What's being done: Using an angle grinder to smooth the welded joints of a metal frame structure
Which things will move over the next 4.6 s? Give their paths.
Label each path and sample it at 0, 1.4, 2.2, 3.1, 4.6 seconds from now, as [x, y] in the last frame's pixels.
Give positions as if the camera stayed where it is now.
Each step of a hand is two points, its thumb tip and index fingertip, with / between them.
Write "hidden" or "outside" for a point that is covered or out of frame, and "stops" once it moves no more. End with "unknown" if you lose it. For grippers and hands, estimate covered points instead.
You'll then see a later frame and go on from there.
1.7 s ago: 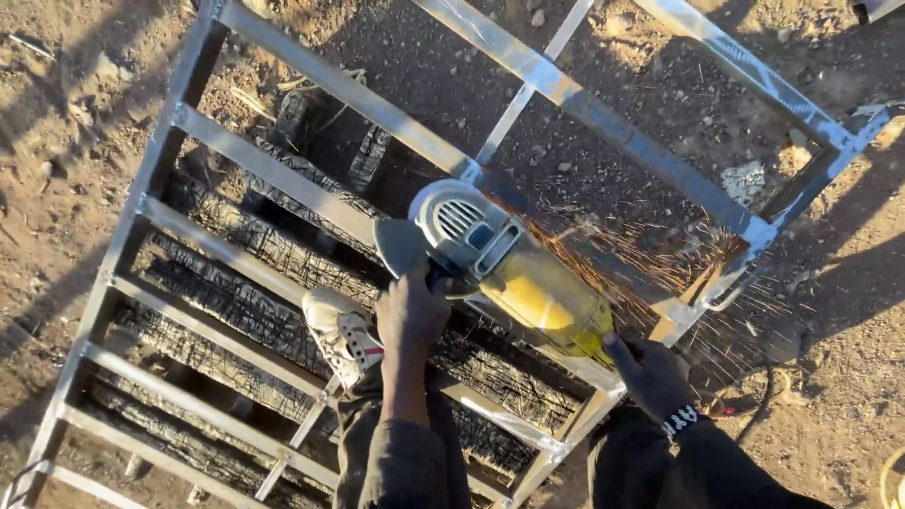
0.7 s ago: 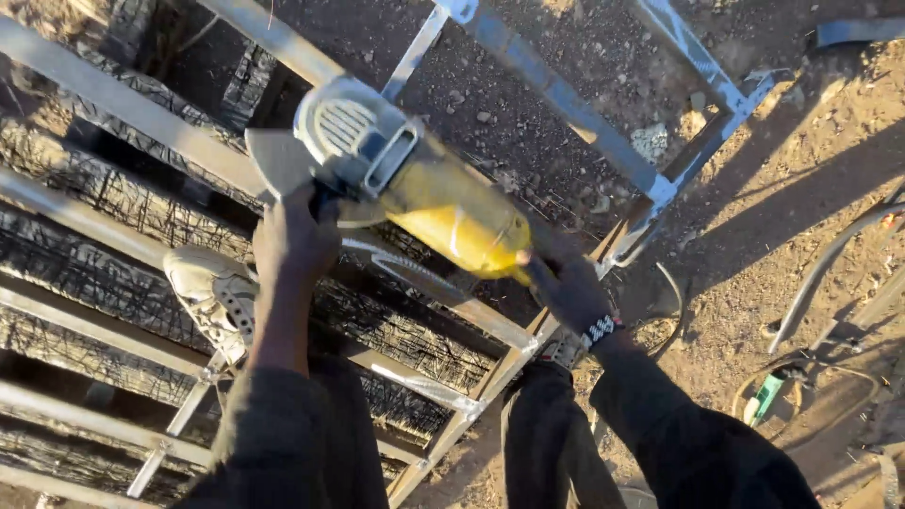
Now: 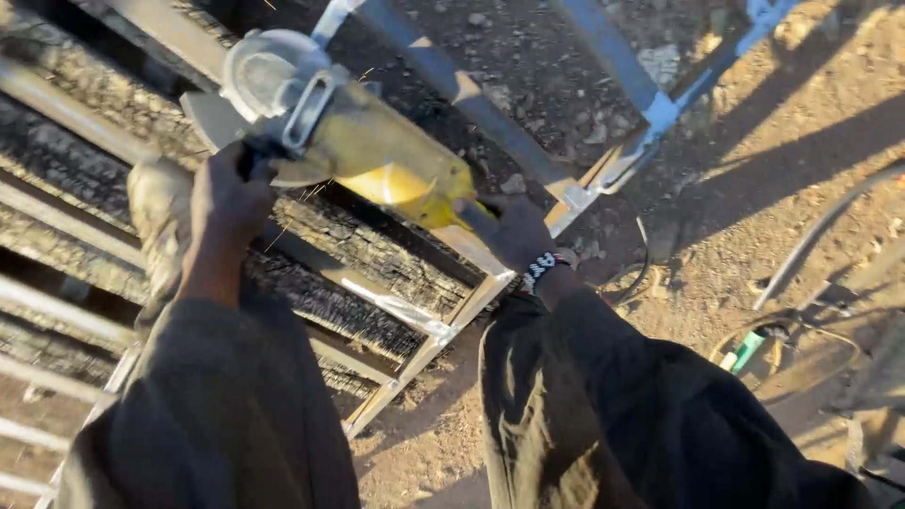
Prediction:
yellow angle grinder: [349, 143] [313, 227] [360, 221] [367, 131] [302, 260]
left hand: [265, 159]/[266, 155] [235, 236]/[228, 232] [290, 244]/[282, 237] [280, 137]/[279, 136] [242, 299]/[236, 291]
right hand: [457, 202]/[464, 212] [409, 282]/[422, 293] [455, 281]/[464, 290] [475, 196]/[478, 208] [416, 299]/[435, 281]

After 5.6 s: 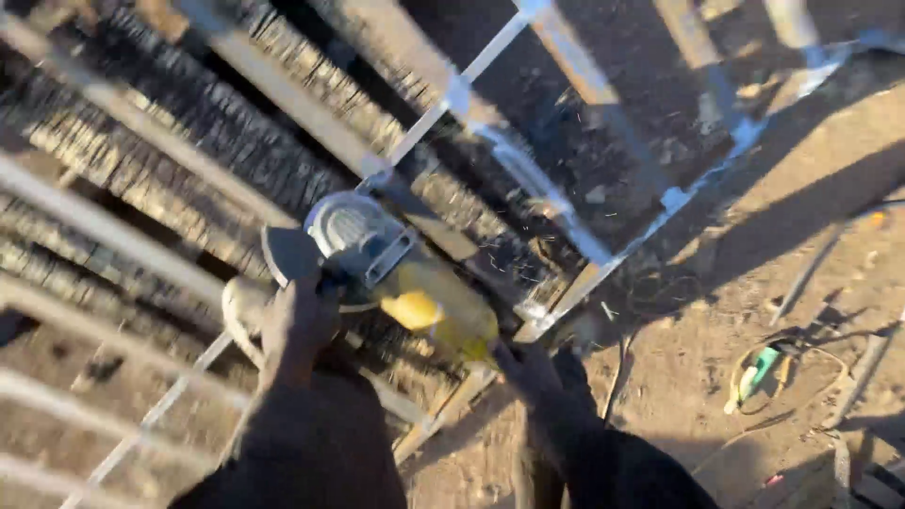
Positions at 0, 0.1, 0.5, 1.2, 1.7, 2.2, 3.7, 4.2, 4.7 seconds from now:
yellow angle grinder: [402, 277] [404, 280] [374, 288] [383, 277] [378, 288] [361, 323] [359, 325] [362, 324] [353, 305]
left hand: [336, 283]/[333, 285] [339, 286]/[330, 283] [300, 293]/[286, 286] [309, 279]/[301, 272] [311, 304]/[309, 297] [296, 344]/[292, 334] [296, 341]/[290, 330] [299, 344]/[293, 338] [291, 324]/[283, 313]
right hand: [495, 344]/[509, 374] [487, 343]/[504, 379] [457, 346]/[459, 375] [459, 345]/[456, 353] [464, 343]/[464, 351] [445, 375]/[457, 370] [439, 381]/[448, 382] [446, 372]/[454, 376] [440, 362]/[443, 363]

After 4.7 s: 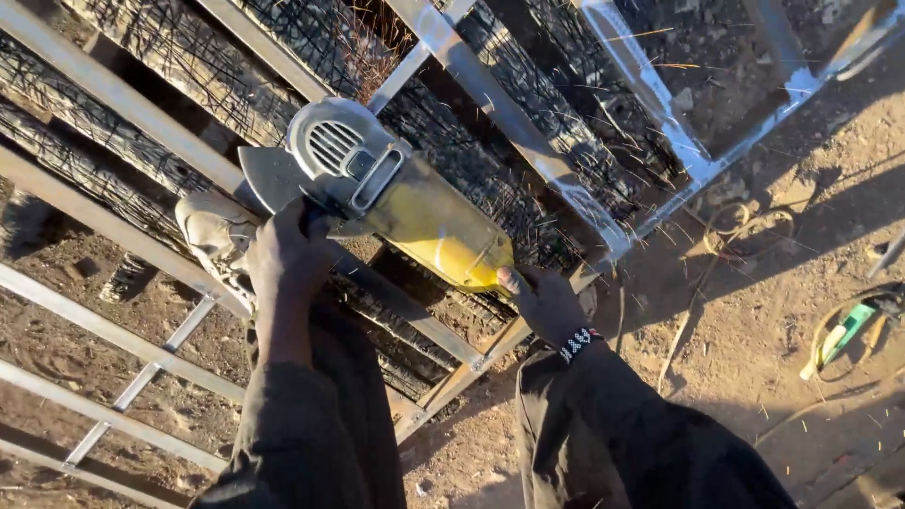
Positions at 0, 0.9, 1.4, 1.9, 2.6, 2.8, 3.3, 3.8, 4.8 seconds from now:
yellow angle grinder: [400, 202] [396, 234] [375, 229] [402, 234] [410, 227] [418, 232] [405, 225] [396, 212] [459, 225]
left hand: [329, 223]/[319, 213] [323, 252]/[311, 240] [302, 242]/[291, 230] [332, 251]/[328, 239] [336, 247]/[331, 236] [346, 258]/[341, 249] [332, 250]/[325, 242] [320, 229]/[313, 222] [397, 256]/[383, 250]
right hand: [503, 267]/[502, 277] [494, 296]/[495, 306] [473, 298]/[472, 305] [501, 298]/[500, 304] [507, 287]/[514, 294] [522, 288]/[533, 285] [504, 284]/[514, 287] [490, 279]/[494, 284] [567, 277]/[568, 282]

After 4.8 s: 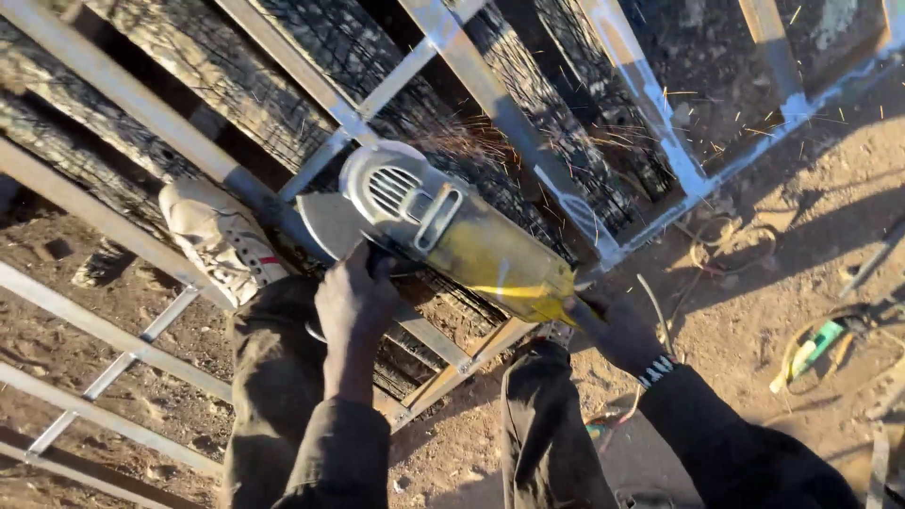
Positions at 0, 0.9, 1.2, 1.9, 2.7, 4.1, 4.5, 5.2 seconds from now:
yellow angle grinder: [457, 239] outside [540, 2] outside [523, 23] [544, 6] [529, 13] [479, 216]
left hand: [391, 265]/[377, 257] [495, 130]/[500, 161] [507, 141]/[503, 165] [506, 126]/[499, 144] [498, 146]/[490, 160] [492, 143]/[497, 171] [478, 148]/[475, 165] [371, 239]/[379, 246]
right hand: [561, 300]/[560, 305] outside outside outside outside outside outside [606, 266]/[613, 300]

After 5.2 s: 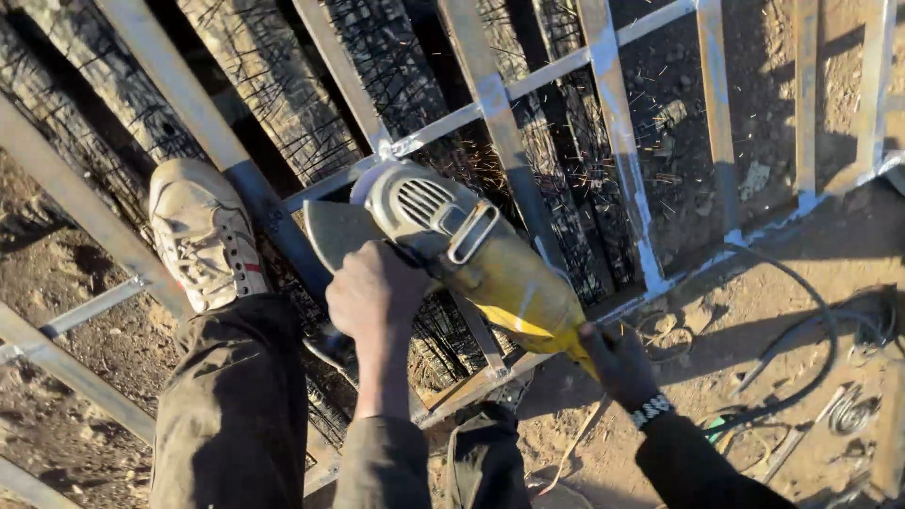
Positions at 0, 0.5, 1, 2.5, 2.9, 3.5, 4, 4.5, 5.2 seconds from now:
yellow angle grinder: [482, 257] [344, 265] [380, 264] [392, 396] [392, 404] [375, 402] [392, 425] [394, 447] [404, 447]
left hand: [378, 259]/[383, 269] [257, 241]/[222, 231] [288, 209]/[281, 211] [423, 343]/[406, 334] [442, 372]/[427, 365] [422, 363]/[411, 359] [411, 393]/[398, 391] [411, 406]/[398, 408] [418, 397]/[402, 408]
right hand: [585, 327]/[584, 359] [412, 378]/[403, 414] [425, 375]/[414, 407] [304, 495]/[287, 485] [283, 500]/[268, 481] [262, 497]/[254, 478] outside outside outside

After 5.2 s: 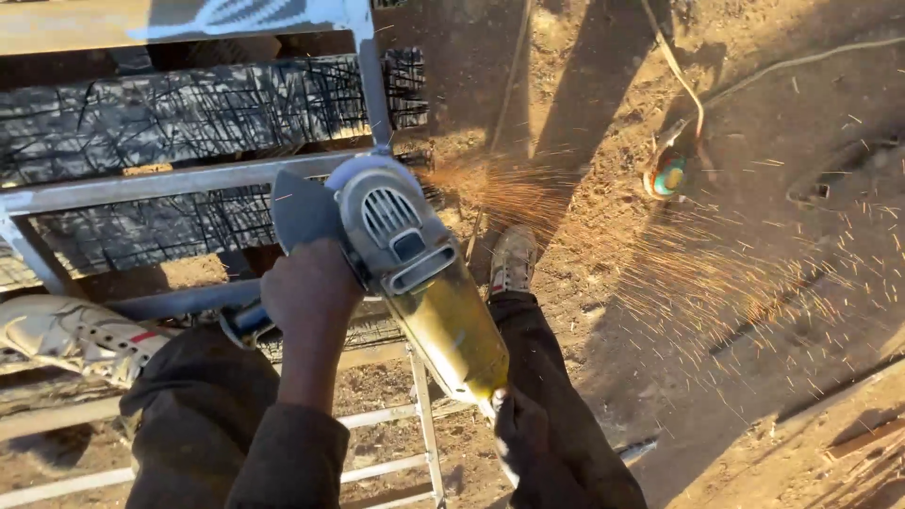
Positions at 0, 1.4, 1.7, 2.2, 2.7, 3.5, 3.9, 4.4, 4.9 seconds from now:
yellow angle grinder: [426, 286] [369, 287] [351, 284] [393, 308] [408, 309] [374, 277] [414, 322] [398, 222] [473, 357]
left hand: [343, 261]/[336, 288] [273, 256]/[279, 262] [265, 240]/[258, 267] [317, 282]/[310, 293] [327, 281]/[319, 303] [299, 232]/[285, 265] [337, 304]/[343, 310] [320, 221]/[296, 210] [419, 372]/[400, 372]
right hand: [503, 391]/[496, 418] [409, 400]/[398, 419] [402, 399]/[391, 420] [455, 410]/[441, 406] [475, 408]/[463, 412] [444, 381]/[434, 376] [473, 428]/[463, 428] [481, 327]/[473, 339] [545, 417]/[538, 423]

